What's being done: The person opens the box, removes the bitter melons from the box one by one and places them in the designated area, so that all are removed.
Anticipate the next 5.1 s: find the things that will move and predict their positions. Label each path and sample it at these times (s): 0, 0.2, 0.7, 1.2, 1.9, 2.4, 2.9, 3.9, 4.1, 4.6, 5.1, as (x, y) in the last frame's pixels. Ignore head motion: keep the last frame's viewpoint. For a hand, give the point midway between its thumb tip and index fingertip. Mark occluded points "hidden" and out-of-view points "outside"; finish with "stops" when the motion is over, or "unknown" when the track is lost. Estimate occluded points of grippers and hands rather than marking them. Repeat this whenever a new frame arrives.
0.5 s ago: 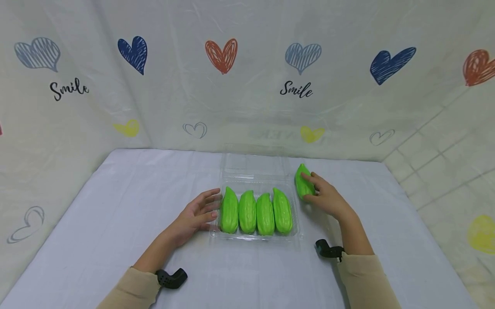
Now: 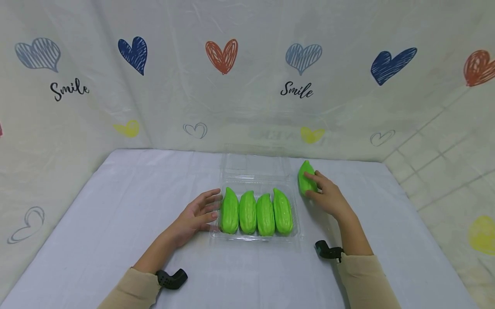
right hand: (313, 183) (313, 182) (314, 173) (299, 176) (279, 189) (276, 196) (273, 199) (278, 191) (279, 191) (280, 197) (279, 202)

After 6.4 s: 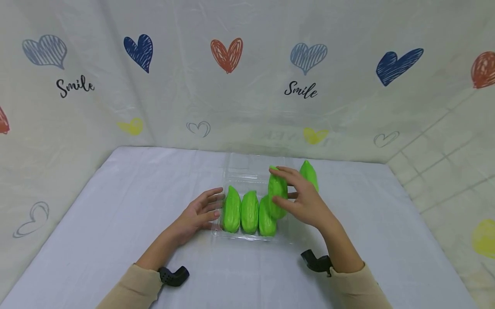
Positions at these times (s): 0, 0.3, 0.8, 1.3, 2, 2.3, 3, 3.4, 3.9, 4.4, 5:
green bitter melon: (278, 194) (278, 190) (278, 189) (283, 187) (290, 181) (296, 180) (307, 180) (312, 178) (322, 177) (325, 176) (330, 175)
right hand: (278, 186) (283, 180) (286, 179) (290, 178) (299, 172) (305, 171) (316, 170) (321, 169) (329, 168) (332, 166) (335, 164)

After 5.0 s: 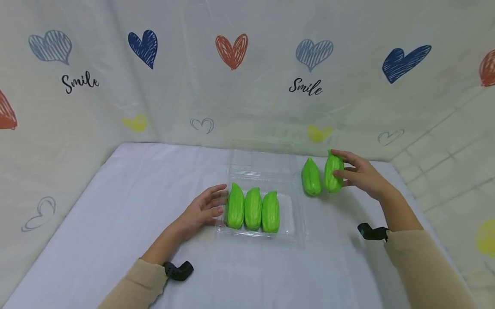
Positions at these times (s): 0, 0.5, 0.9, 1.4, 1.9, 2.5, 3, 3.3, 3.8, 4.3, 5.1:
right hand: (339, 162) (340, 165) (337, 168) (336, 166) (337, 167) (335, 157) (319, 159) (313, 161) (303, 164) (301, 168) (285, 179)

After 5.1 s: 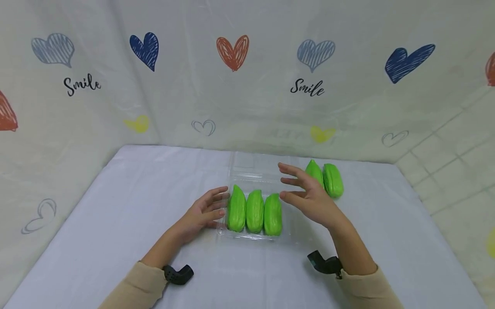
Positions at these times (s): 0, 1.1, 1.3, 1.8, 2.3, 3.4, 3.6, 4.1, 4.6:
green bitter melon: (273, 215) (273, 215) (273, 215) (277, 215) (279, 215) (279, 215) (280, 213) (280, 208) (283, 203)
right hand: (286, 180) (275, 198) (273, 202) (273, 205) (274, 206) (276, 211) (277, 208) (279, 204) (282, 200)

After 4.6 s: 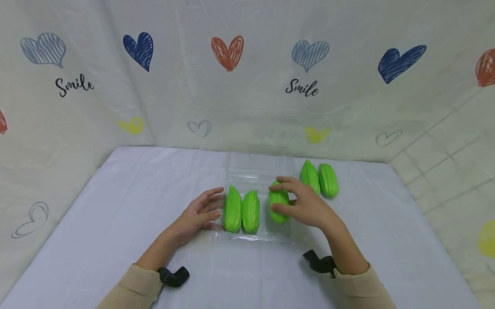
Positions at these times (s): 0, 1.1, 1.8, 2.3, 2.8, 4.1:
green bitter melon: (279, 203) (285, 198) (291, 192) (297, 188) (301, 187) (318, 181)
right hand: (278, 200) (283, 196) (291, 189) (297, 184) (300, 182) (318, 176)

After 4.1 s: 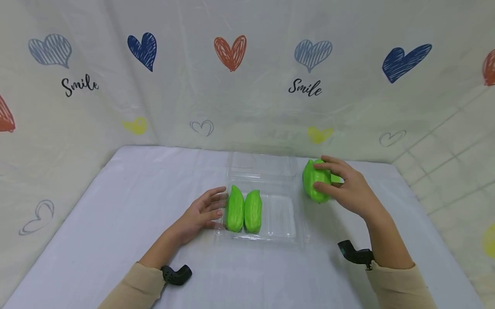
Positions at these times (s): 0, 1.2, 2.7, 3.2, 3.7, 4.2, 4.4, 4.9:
green bitter melon: (320, 181) (340, 181) (352, 177) (352, 181) (350, 184) stops
right hand: (320, 176) (338, 174) (356, 172) (354, 177) (353, 177) (357, 170) (354, 166) (336, 161)

